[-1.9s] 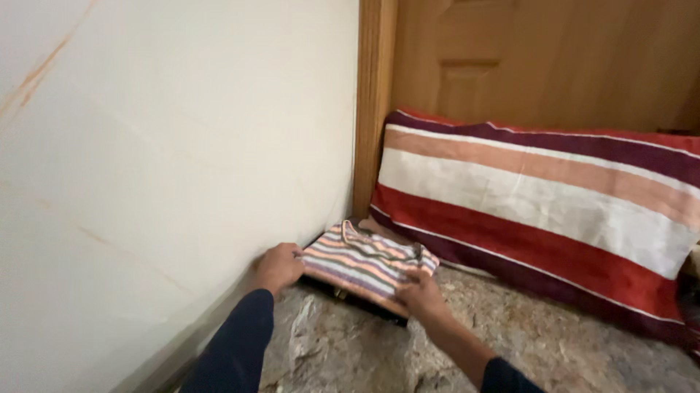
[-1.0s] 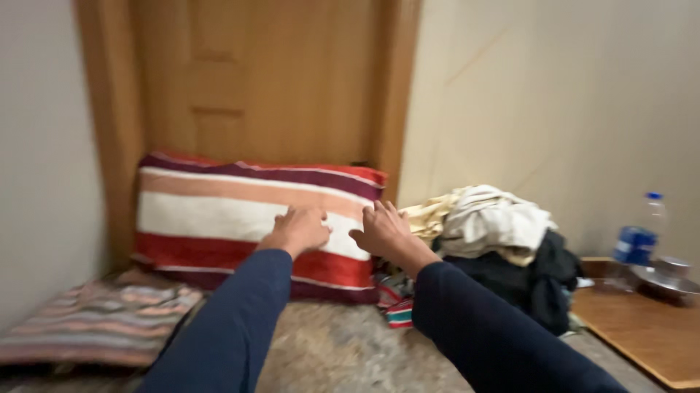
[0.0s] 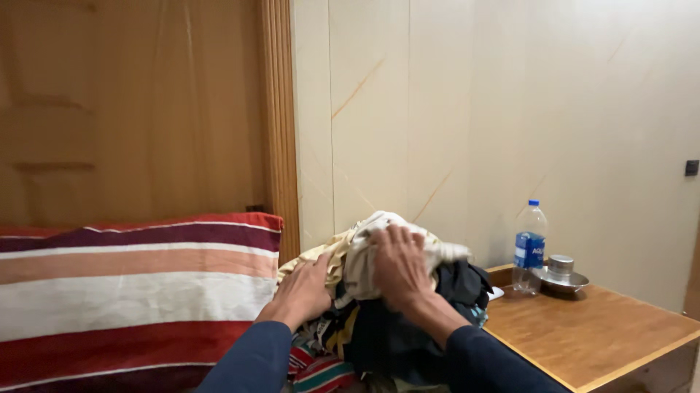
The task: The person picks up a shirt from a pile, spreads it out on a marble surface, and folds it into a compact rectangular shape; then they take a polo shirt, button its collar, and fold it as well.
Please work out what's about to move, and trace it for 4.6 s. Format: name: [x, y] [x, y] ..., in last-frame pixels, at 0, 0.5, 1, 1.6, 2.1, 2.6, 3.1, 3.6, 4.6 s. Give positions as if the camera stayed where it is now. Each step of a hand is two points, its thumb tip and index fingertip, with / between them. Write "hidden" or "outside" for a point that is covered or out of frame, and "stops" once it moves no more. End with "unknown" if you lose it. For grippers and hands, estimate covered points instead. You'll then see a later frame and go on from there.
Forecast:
cream palm-print T-shirt: [383, 251] [261, 390] outside outside outside hidden hidden hidden hidden
left hand: [320, 291]/[326, 255] [245, 279]/[254, 283] outside outside outside outside outside outside outside
right hand: [380, 254]/[374, 236] [285, 279]/[261, 248] [237, 371]/[243, 357] outside outside outside outside outside outside

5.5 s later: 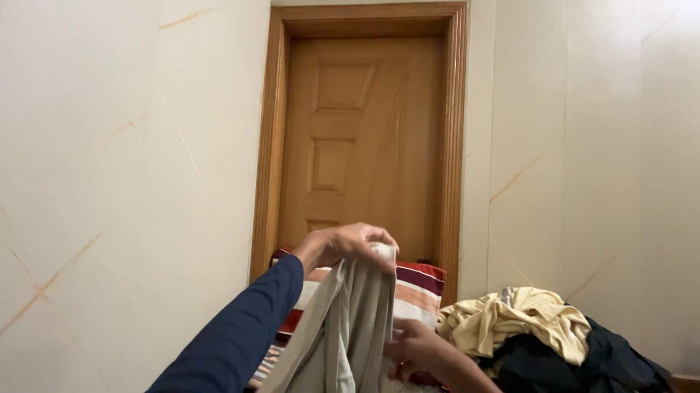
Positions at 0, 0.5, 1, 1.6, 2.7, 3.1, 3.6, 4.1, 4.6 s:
cream palm-print T-shirt: [345, 327] [390, 321] [408, 335] [408, 381] [395, 288] [382, 289] outside outside outside
left hand: [391, 266]/[393, 253] [361, 264]/[357, 266] [358, 257]/[362, 252] [356, 338]/[364, 315] [248, 166]/[239, 133] [240, 144]/[229, 123] [252, 332]/[256, 317] [289, 389]/outside outside
right hand: [383, 347]/[378, 337] [457, 262]/[449, 279] [413, 289]/[419, 281] [500, 357]/[511, 358] [525, 233]/[555, 199] [517, 222]/[545, 188] outside/[495, 369] outside outside

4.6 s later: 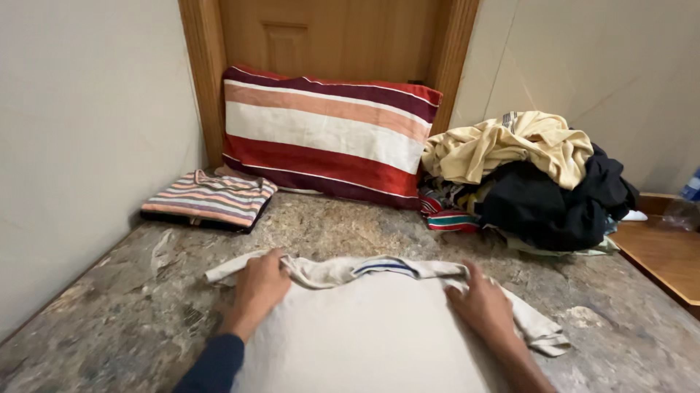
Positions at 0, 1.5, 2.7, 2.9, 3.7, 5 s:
cream palm-print T-shirt: [372, 333] outside [368, 372] [352, 378] [437, 355] [356, 358]
left hand: [286, 265]/[279, 259] [325, 354]/[315, 315] [521, 384]/[502, 336] [513, 385]/[503, 357] [474, 309]/[473, 286] [353, 339]/[345, 305]
right hand: [451, 291]/[465, 265] [443, 371]/[453, 336] [585, 343]/[566, 346] [557, 332]/[525, 343] [662, 377]/[696, 384] [369, 324]/[381, 302]

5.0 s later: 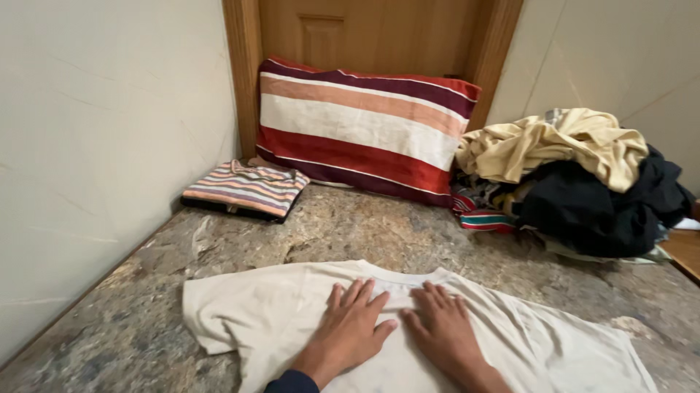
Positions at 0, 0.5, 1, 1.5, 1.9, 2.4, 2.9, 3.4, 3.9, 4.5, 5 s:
cream palm-print T-shirt: [394, 344] [406, 341] [399, 340] [426, 337] [425, 305] [419, 280] [421, 266] [417, 265] [416, 276] [423, 290] [423, 281]
left hand: [394, 324]/[385, 292] [256, 293]/[227, 306] [258, 295]/[252, 279] [380, 307]/[370, 282] [371, 279]/[354, 256] [373, 247]/[360, 230] [378, 225]/[365, 211] [380, 212]/[371, 198] [385, 235]/[382, 212] [356, 263]/[346, 243] [368, 230]/[360, 216]
right hand: [406, 313]/[417, 293] [443, 305]/[451, 284] [444, 305]/[453, 284] [483, 321]/[497, 301] [499, 302]/[514, 285] [487, 270]/[499, 258] [490, 240]/[495, 234] [484, 230]/[491, 223] [485, 249]/[487, 244] [515, 292]/[520, 279] [505, 258]/[511, 248]

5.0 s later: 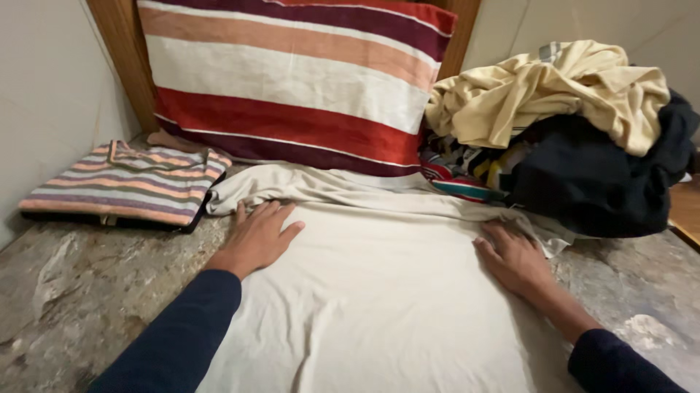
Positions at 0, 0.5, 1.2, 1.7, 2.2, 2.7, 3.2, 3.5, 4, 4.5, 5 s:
cream palm-print T-shirt: [377, 284] [379, 290] [389, 325] [394, 339] [391, 340] [402, 343] [386, 344] [385, 342] [399, 385] outside outside
left hand: [299, 225]/[290, 204] [311, 283]/[323, 240] outside/[262, 331] outside/[266, 329] outside/[261, 337] outside/[269, 331] outside/[268, 338] outside/[267, 342] outside outside outside
right hand: [478, 244]/[484, 226] [420, 274]/[435, 244] [552, 385]/[568, 346] [283, 376]/[300, 337] [565, 379]/[580, 340] [291, 384]/[312, 334] [523, 385]/[537, 346] outside/[555, 371] outside outside outside

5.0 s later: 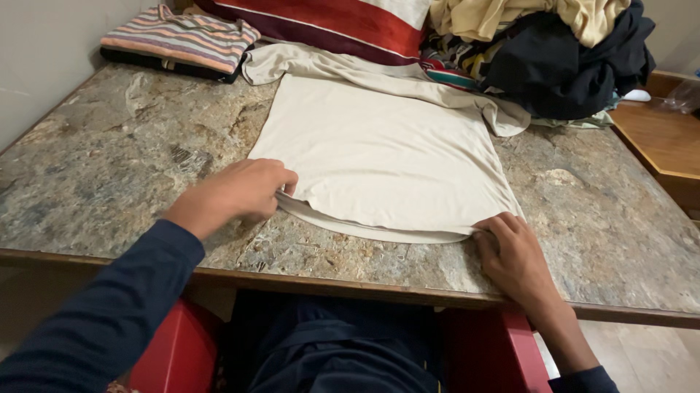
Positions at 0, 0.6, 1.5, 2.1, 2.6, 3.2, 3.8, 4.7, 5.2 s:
cream palm-print T-shirt: [383, 151] [390, 134] [391, 131] [391, 162] [383, 166] [379, 180] [378, 181] [374, 191] [370, 193]
left hand: [258, 209]/[280, 202] [299, 170]/[297, 164] [274, 174]/[274, 171] [293, 121]/[291, 118] [359, 172]/[353, 150] [304, 197]/[294, 178] [228, 128]/[199, 108] [332, 129]/[320, 106] [334, 121]/[326, 99]
right hand: [480, 235]/[479, 229] [492, 213]/[500, 208] [557, 215]/[547, 207] [500, 154]/[497, 159] [420, 167]/[422, 157] [456, 205]/[456, 193] [507, 178]/[521, 178] [437, 145]/[446, 132] [439, 137]/[446, 126]

